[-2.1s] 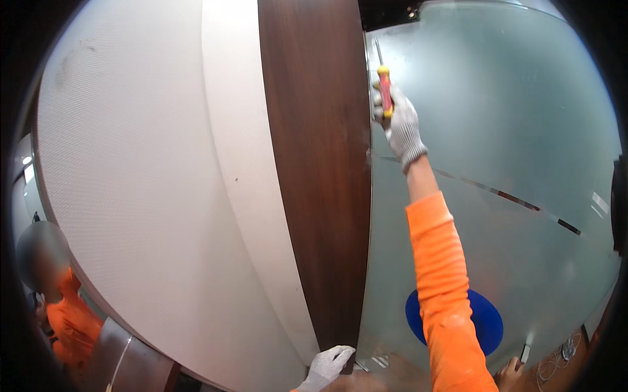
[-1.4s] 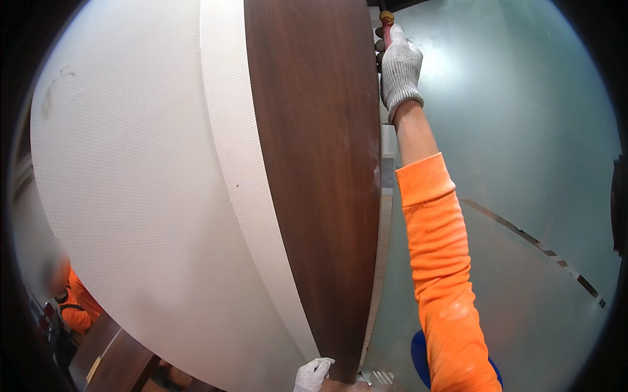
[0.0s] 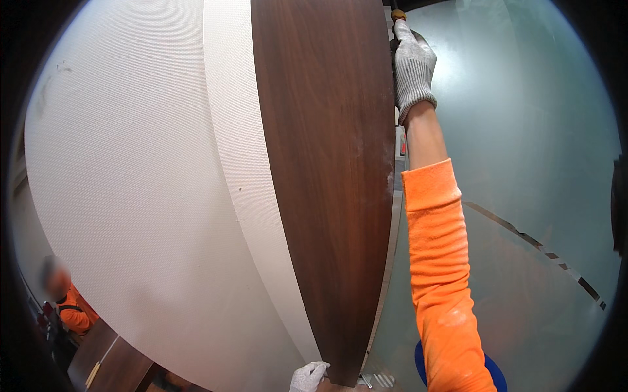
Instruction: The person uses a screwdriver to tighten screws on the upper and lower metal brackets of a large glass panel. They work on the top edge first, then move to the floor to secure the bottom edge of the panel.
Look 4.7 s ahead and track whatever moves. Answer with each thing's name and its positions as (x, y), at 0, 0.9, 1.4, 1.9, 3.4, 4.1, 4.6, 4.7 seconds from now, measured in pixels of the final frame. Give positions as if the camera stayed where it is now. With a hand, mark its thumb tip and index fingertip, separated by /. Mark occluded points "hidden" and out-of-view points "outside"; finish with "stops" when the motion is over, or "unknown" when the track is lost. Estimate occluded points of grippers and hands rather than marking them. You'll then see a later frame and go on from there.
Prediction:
left hand: (323, 366)/(330, 368) (400, 13)/(389, 2) (400, 13)/(391, 4) (389, 8)/(377, 2) (406, 25)/(385, 18) (398, 23)/(385, 17) stops
right hand: (399, 25)/(394, 34) (381, 20)/(378, 21) (401, 36)/(383, 38) (407, 37)/(377, 39) (413, 42)/(389, 61) (404, 40)/(379, 57) (407, 40)/(384, 60) (410, 41)/(388, 62)

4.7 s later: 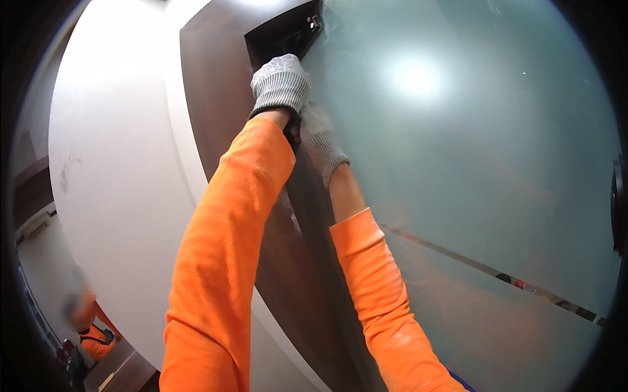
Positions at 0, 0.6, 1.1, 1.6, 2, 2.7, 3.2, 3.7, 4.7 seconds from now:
red and yellow screwdriver: hidden hidden hidden (306, 93) (323, 108) (322, 108) (321, 108) hidden hidden
left hand: (301, 75)/(290, 74) (306, 75)/(295, 73) (309, 74)/(299, 71) (303, 77)/(301, 76) (314, 78)/(307, 76) (322, 74)/(308, 73) (321, 73)/(314, 75) (318, 69)/(312, 74) (292, 75)/(292, 83)
right hand: (303, 91)/(292, 118) (309, 93)/(294, 113) (318, 92)/(302, 115) (303, 98)/(300, 113) (310, 106)/(316, 109) (334, 93)/(308, 102) (331, 97)/(308, 113) (321, 99)/(306, 99) (305, 103)/(286, 105)

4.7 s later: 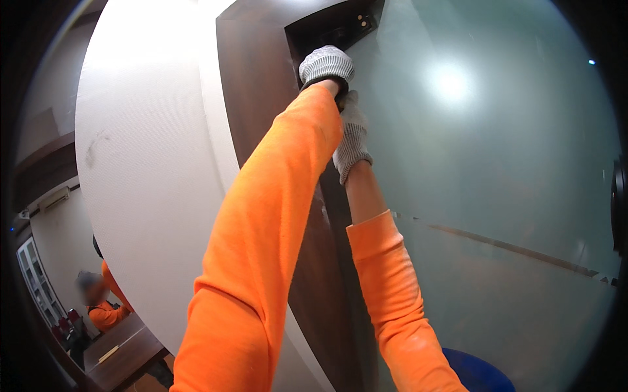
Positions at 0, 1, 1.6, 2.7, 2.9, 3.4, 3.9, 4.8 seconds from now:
red and yellow screwdriver: hidden (349, 98) (355, 102) (363, 82) (365, 78) (364, 79) (363, 81) (368, 82)
left hand: (338, 64)/(338, 73) (338, 64)/(337, 68) (347, 56)/(341, 61) (357, 57)/(352, 66) (353, 50)/(348, 55) (360, 51)/(354, 56) (357, 58)/(356, 65) (360, 52)/(359, 63)
right hand: (351, 93)/(331, 94) (345, 86)/(335, 102) (351, 87)/(345, 104) (367, 72)/(349, 81) (354, 70)/(363, 82) (355, 85)/(348, 91) (369, 74)/(347, 77) (355, 77)/(358, 83)

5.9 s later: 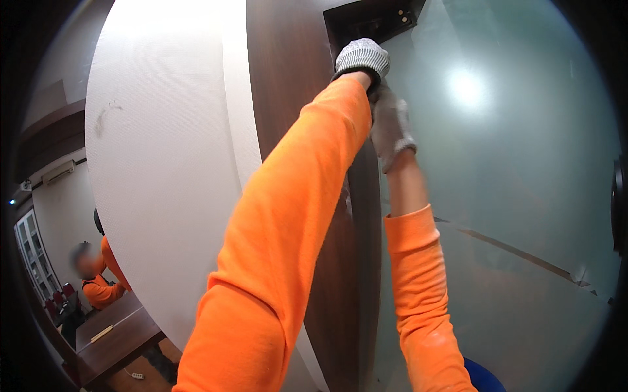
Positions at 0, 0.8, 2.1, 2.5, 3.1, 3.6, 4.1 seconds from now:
right hand: (380, 81)/(370, 85) (379, 74)/(379, 75) (374, 83)/(382, 79) (393, 78)/(376, 85) (393, 74)/(375, 82) (383, 76)/(378, 81) (374, 82)/(379, 85)

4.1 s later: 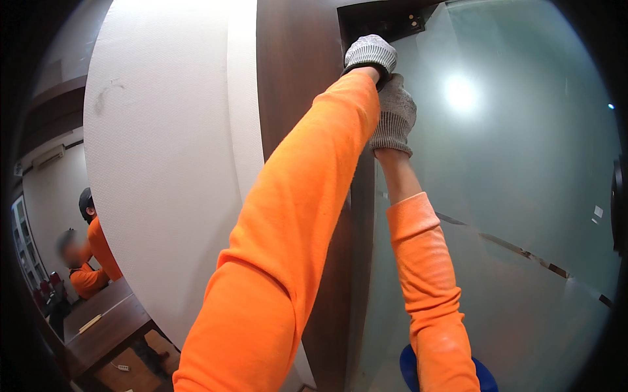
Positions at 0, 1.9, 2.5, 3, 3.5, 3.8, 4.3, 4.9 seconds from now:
left hand: (387, 61)/(385, 62) (393, 55)/(388, 58) (390, 54)/(383, 55) (392, 52)/(385, 53) stops

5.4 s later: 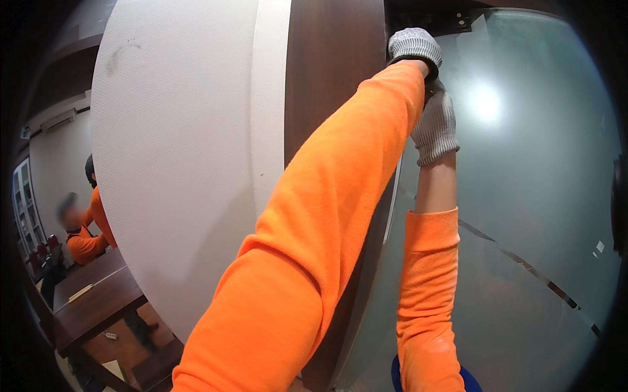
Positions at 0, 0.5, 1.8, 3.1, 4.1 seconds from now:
left hand: (429, 51)/(422, 50) (431, 50)/(424, 48) (430, 49)/(423, 49) (430, 48)/(423, 49) (394, 47)/(390, 40)
right hand: (426, 75)/(411, 75) (426, 76)/(414, 79) (429, 73)/(413, 75) (414, 78)/(416, 84) (374, 324)/(376, 318)

